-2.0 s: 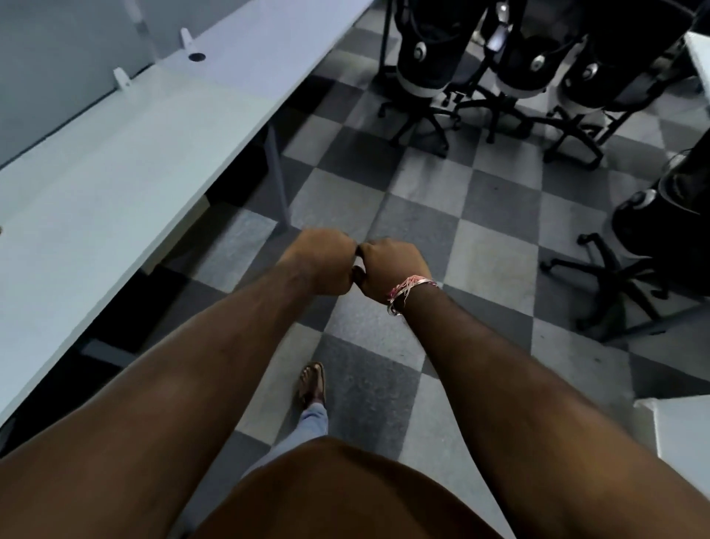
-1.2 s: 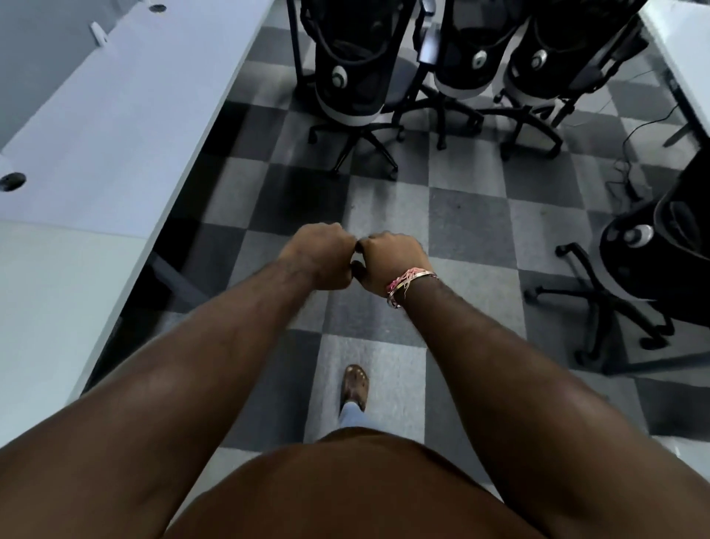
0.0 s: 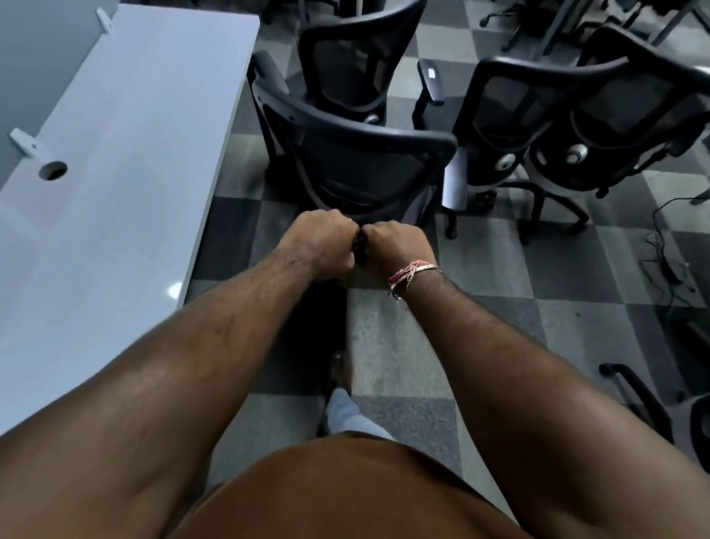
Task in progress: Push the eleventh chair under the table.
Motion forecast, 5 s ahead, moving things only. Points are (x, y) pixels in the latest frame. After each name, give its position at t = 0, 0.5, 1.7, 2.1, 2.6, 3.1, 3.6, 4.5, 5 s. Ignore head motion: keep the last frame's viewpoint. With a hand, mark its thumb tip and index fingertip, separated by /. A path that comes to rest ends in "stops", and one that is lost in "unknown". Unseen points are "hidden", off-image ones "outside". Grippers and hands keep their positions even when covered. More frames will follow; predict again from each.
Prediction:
black mesh office chair: (355, 178) (355, 178) (359, 185) (353, 201) (336, 255) (344, 371) (424, 534) outside outside
left hand: (353, 251)/(346, 249) (333, 126)/(336, 117) (333, 148)/(327, 140) (366, 190)/(364, 187) (380, 298)/(377, 301) (451, 499)/(453, 516) outside outside outside
right hand: (359, 246)/(367, 246) (344, 131)/(353, 124) (346, 144)/(355, 145) (385, 184)/(397, 184) (399, 286)/(416, 283) (468, 483)/(489, 477) outside outside outside

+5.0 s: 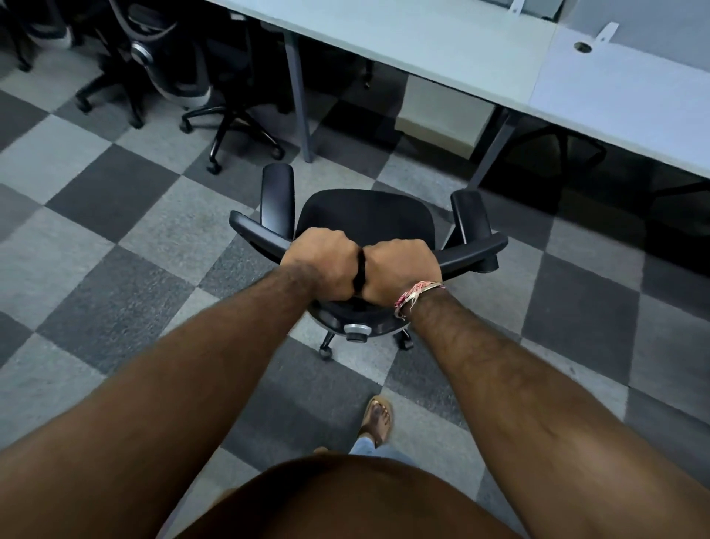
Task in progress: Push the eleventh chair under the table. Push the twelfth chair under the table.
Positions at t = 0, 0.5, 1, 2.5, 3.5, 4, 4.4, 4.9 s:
black mesh office chair: (364, 239) (375, 158) (359, 75) (358, 13) (365, 110) stops
left hand: (351, 273)/(339, 273) (368, 192)/(358, 190) (351, 100)/(342, 96) (357, 7)/(356, 5) (434, 26)/(441, 27) (569, 121)/(568, 120) (686, 201)/(689, 197) outside
right hand: (365, 273)/(376, 271) (379, 190)/(388, 189) (358, 101)/(366, 97) (365, 7)/(373, 6) (440, 39)/(450, 39) (578, 129)/(587, 137) (689, 201)/(699, 210) outside

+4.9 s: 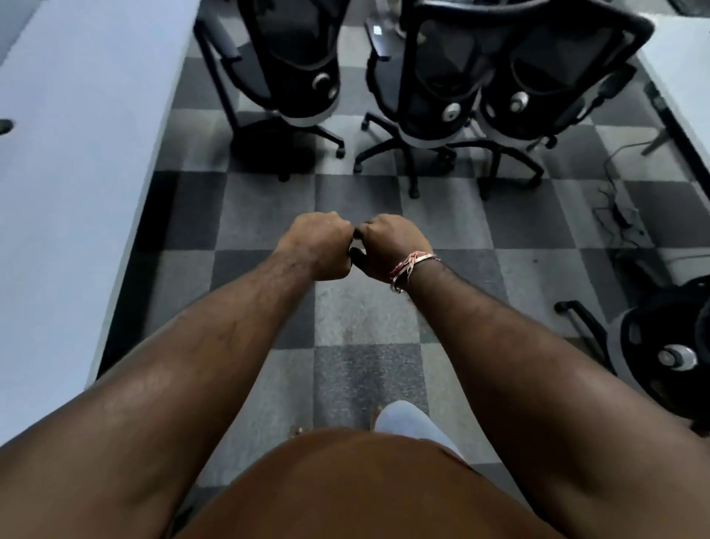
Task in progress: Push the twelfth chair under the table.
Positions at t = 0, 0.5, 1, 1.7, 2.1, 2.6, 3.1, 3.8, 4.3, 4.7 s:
black office chair with armrest sticker: (438, 83) (438, 83) (438, 83) (438, 65) (442, 64) (443, 96) (442, 140) (466, 209) (465, 263) (428, 299)
left hand: (347, 249)/(337, 249) (426, 136)/(421, 135) (460, 61)/(456, 55) (487, 17)/(479, 13) (477, 26)/(473, 27) (485, 74)/(480, 75) (511, 128)/(504, 132) (554, 188)/(556, 193) (542, 231)/(545, 239) (504, 277)/(507, 285)
right hand: (353, 250)/(359, 244) (435, 134)/(441, 137) (465, 55)/(470, 57) (486, 20)/(488, 16) (484, 26)/(488, 25) (495, 72)/(504, 66) (519, 126)/(525, 115) (554, 180)/(548, 169) (540, 221)/(530, 215) (501, 264)/(495, 254)

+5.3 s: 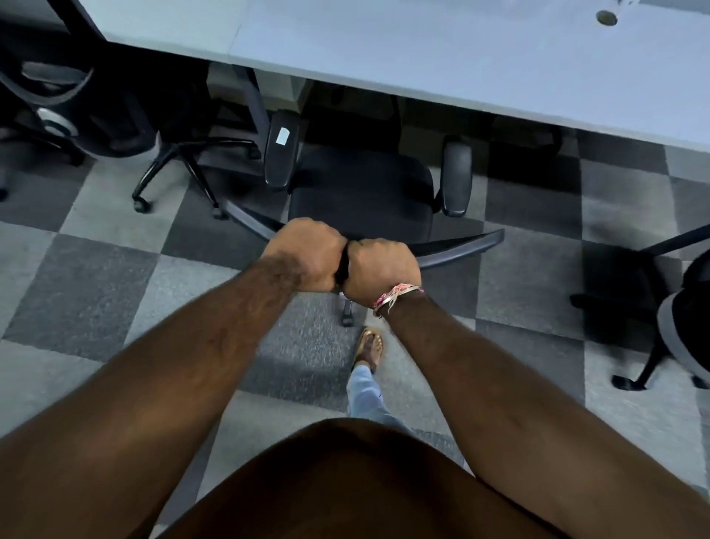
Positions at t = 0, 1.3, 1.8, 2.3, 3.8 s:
black office chair with armrest sticker: (358, 222) (367, 70) (367, 63) (335, 145) (335, 145)
black mesh office chair: (688, 322) (688, 322) (688, 322) (688, 322) outside
left hand: (337, 274)/(332, 263) (360, 78)/(357, 76) (401, 65)/(399, 58) (552, 156)/(543, 142) outside
right hand: (348, 270)/(357, 267) (369, 72)/(376, 69) (416, 74)/(423, 68) (544, 162)/(561, 157) outside

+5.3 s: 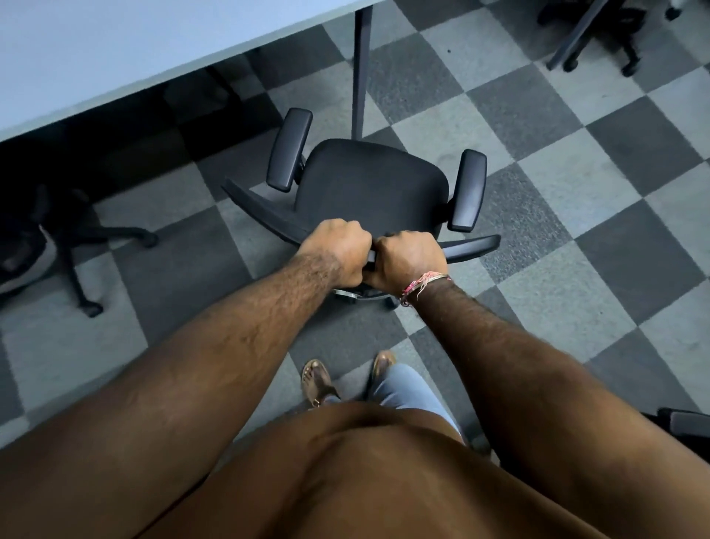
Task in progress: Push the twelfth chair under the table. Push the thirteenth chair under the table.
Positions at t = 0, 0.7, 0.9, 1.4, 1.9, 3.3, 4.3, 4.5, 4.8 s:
black mesh office chair: (366, 217) (330, 267) (326, 275) (313, 235) (289, 190) (280, 126) (262, 114) stops
left hand: (359, 262)/(355, 258) (382, 376)/(370, 357) (377, 385)/(363, 373) (347, 305)/(338, 296) (295, 205)/(288, 202) (256, 24)/(245, 17) (272, 13)/(261, 12) (308, 58)/(298, 54) (362, 120)/(356, 114)
right hand: (364, 268)/(387, 264) (390, 367)/(396, 346) (385, 378)/(394, 358) (354, 302)/(364, 282) (302, 203)/(317, 194) (258, 18)/(263, 10) (280, 17)/(285, 14) (309, 62)/(316, 59) (362, 123)/(371, 122)

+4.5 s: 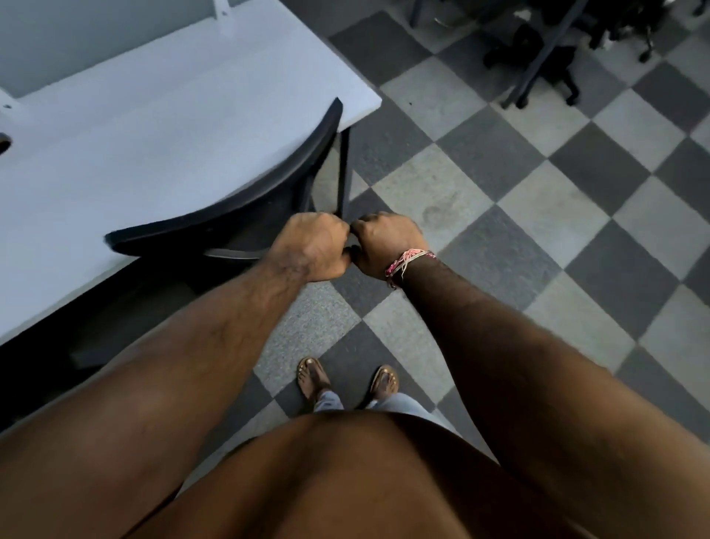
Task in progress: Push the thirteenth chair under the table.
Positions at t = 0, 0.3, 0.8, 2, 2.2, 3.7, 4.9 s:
black mesh office chair: (543, 454) (543, 454) (543, 454) outside outside outside outside
left hand: (356, 249)/(339, 240) (429, 310)/(415, 297) (551, 517)/(539, 493) outside outside outside outside
right hand: (354, 248)/(357, 238) (425, 306)/(429, 298) (545, 510)/(547, 502) outside outside outside outside

